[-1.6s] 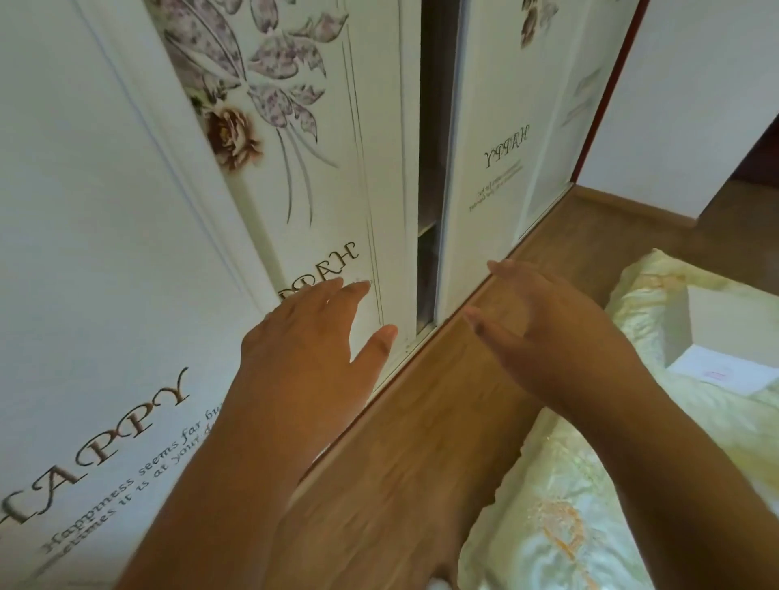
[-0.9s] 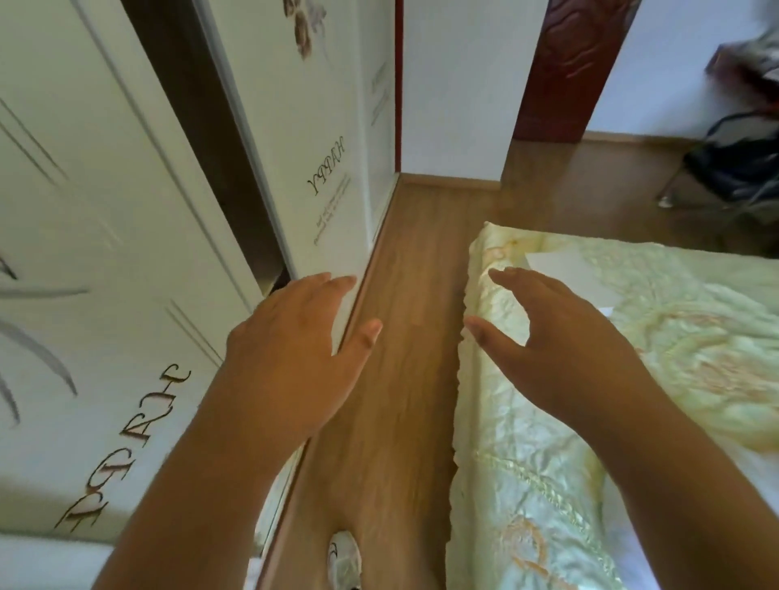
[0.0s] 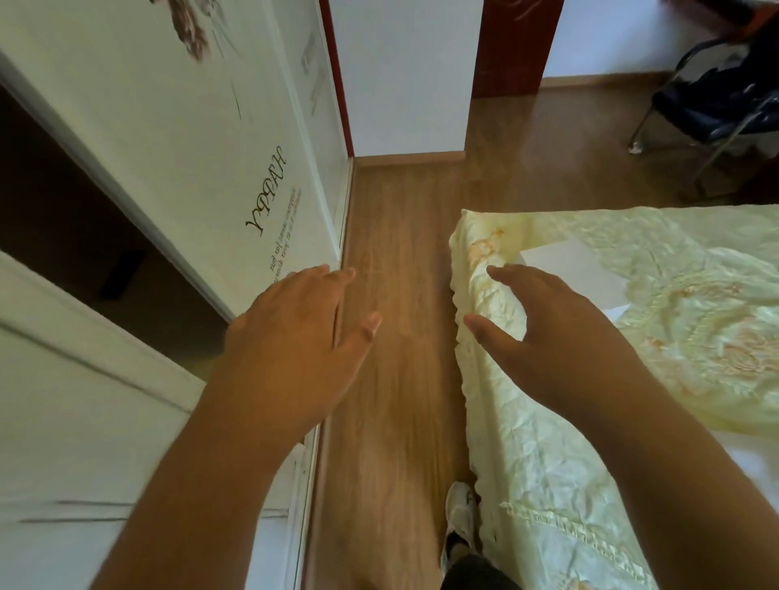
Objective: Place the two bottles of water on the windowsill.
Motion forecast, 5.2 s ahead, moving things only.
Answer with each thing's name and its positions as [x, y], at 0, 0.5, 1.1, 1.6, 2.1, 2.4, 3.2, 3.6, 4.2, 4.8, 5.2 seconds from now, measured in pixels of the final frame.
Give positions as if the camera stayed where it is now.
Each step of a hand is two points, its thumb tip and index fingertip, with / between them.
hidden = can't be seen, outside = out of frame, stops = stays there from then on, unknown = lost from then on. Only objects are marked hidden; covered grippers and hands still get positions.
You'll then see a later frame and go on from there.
left hand: [378, 309]/[350, 258] [438, 175]/[407, 151] [438, 87]/[422, 72] [385, 48]/[378, 34] [385, 17]/[375, 9] outside outside outside outside outside outside
right hand: [464, 312]/[487, 260] [491, 168]/[501, 134] [475, 91]/[490, 69] [416, 49]/[437, 29] [414, 15]/[424, 3] outside outside outside outside outside outside

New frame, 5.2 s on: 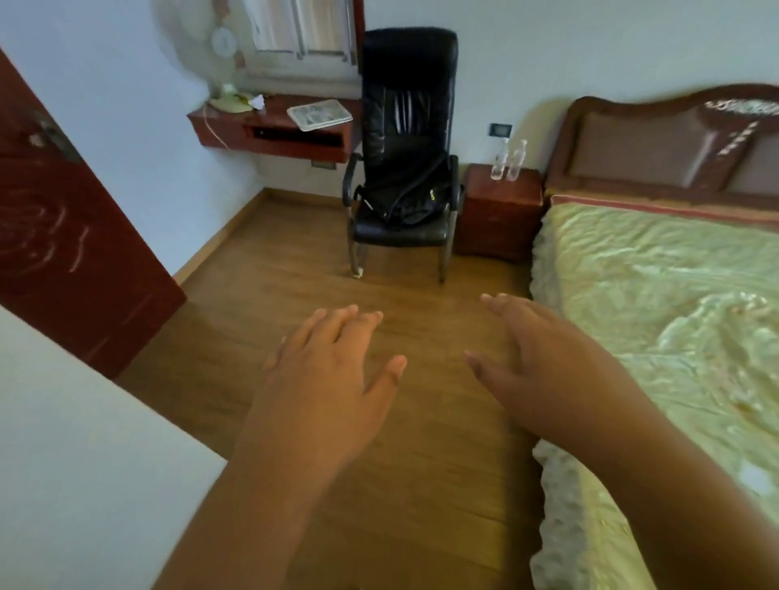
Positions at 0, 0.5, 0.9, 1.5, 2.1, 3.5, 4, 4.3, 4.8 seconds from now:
left hand: [404, 350]/[382, 297] [429, 297]/[422, 255] [501, 237]/[487, 206] [565, 183]/[544, 164] [565, 122]/[558, 111] [562, 67]/[553, 63] [550, 50]/[547, 45] [540, 54]/[537, 51] [530, 64]/[523, 63]
right hand: [461, 347]/[485, 279] [479, 307]/[511, 261] [547, 241]/[573, 208] [606, 185]/[619, 163] [598, 126]/[616, 111] [582, 65]/[590, 57] [571, 56]/[584, 49] [561, 56]/[571, 52] [552, 60]/[556, 57]

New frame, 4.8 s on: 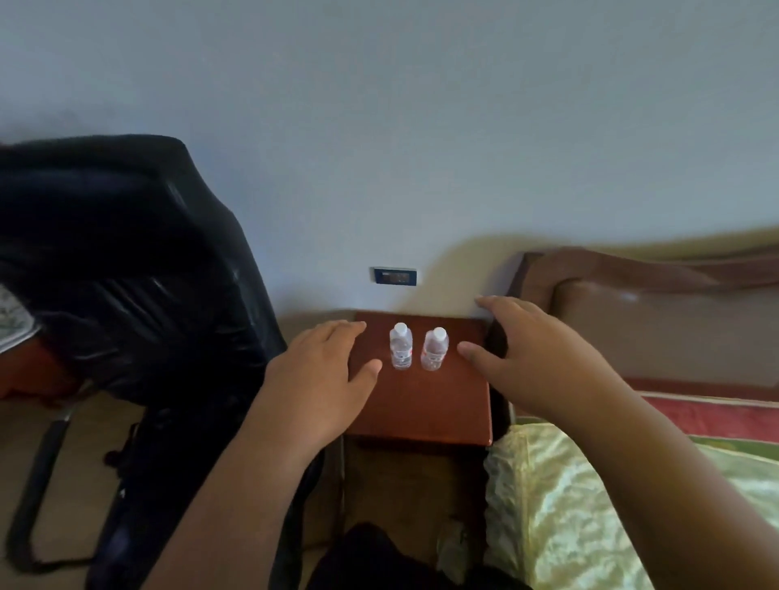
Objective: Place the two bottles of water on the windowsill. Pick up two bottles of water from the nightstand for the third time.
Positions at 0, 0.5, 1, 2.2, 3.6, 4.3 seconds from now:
clear water bottle with white cap: [402, 347] [402, 347] [402, 347] [408, 346] [371, 142] [382, 133]
clear water bottle with white cap: [435, 349] [435, 349] [435, 349] [433, 348] [457, 154] [503, 139]
left hand: [380, 353]/[364, 312] [393, 295]/[385, 272] [391, 310]/[384, 291] [406, 353]/[406, 337] [385, 151]/[372, 79] [417, 135]/[389, 71]
right hand: [461, 338]/[477, 287] [446, 311]/[466, 284] [437, 323]/[461, 305] [433, 358]/[441, 332] [432, 154]/[461, 84] [489, 130]/[509, 59]

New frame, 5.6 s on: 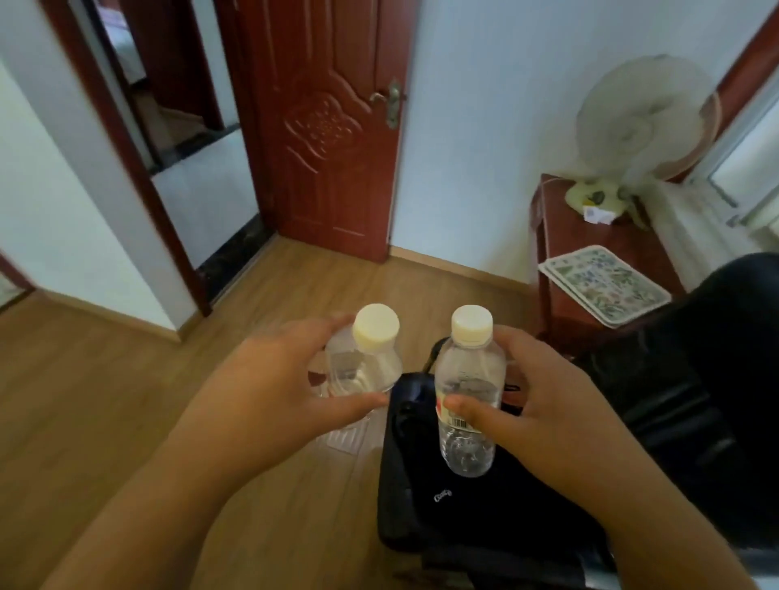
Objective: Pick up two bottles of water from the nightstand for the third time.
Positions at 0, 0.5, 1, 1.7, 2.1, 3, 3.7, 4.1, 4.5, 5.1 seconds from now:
clear water bottle with white cap: [363, 362] [130, 539] outside outside outside outside outside outside outside outside
clear water bottle with white cap: [470, 392] [283, 443] outside outside outside outside outside outside outside outside
left hand: [389, 414]/[370, 310] [198, 556]/[104, 479] outside outside outside outside outside outside outside outside
right hand: [450, 406]/[473, 327] [266, 482]/[248, 378] outside/[31, 543] outside outside outside outside outside outside outside

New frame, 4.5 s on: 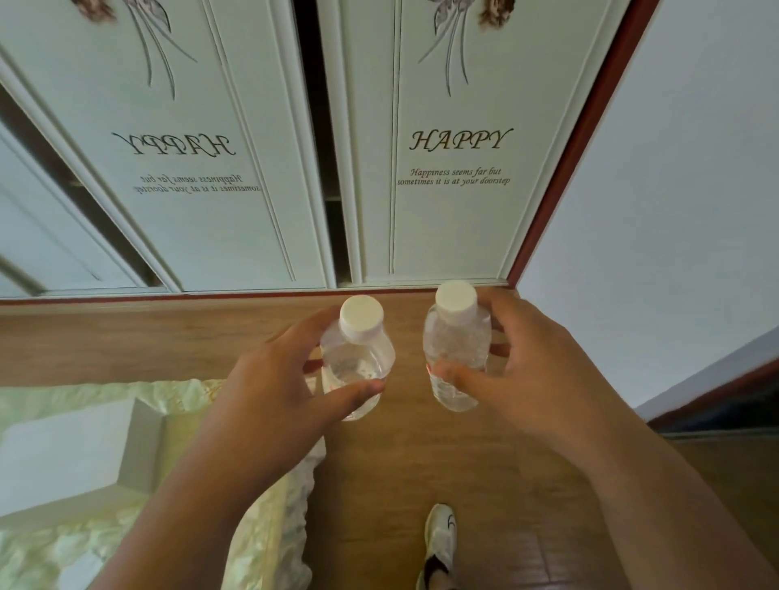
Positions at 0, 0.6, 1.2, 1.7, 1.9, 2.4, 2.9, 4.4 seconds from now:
clear water bottle with white cap: [357, 359] [433, 203] [383, 132] [322, 100] [302, 95] [271, 61] [243, 76] [82, 50]
clear water bottle with white cap: [456, 347] [492, 195] [441, 128] [376, 101] [353, 96] [307, 56] [266, 65] [106, 45]
left hand: [391, 394]/[358, 306] [461, 219]/[424, 174] [399, 139]/[379, 112] [336, 105]/[321, 84] [316, 99]/[299, 81] [291, 67]/[260, 50] [264, 76]/[227, 70] [107, 52]/[61, 45]
right hand: [435, 374]/[458, 291] [479, 210]/[488, 159] [429, 140]/[443, 99] [365, 110]/[377, 77] [344, 104]/[352, 74] [305, 64]/[297, 38] [267, 73]/[249, 49] [109, 52]/[76, 28]

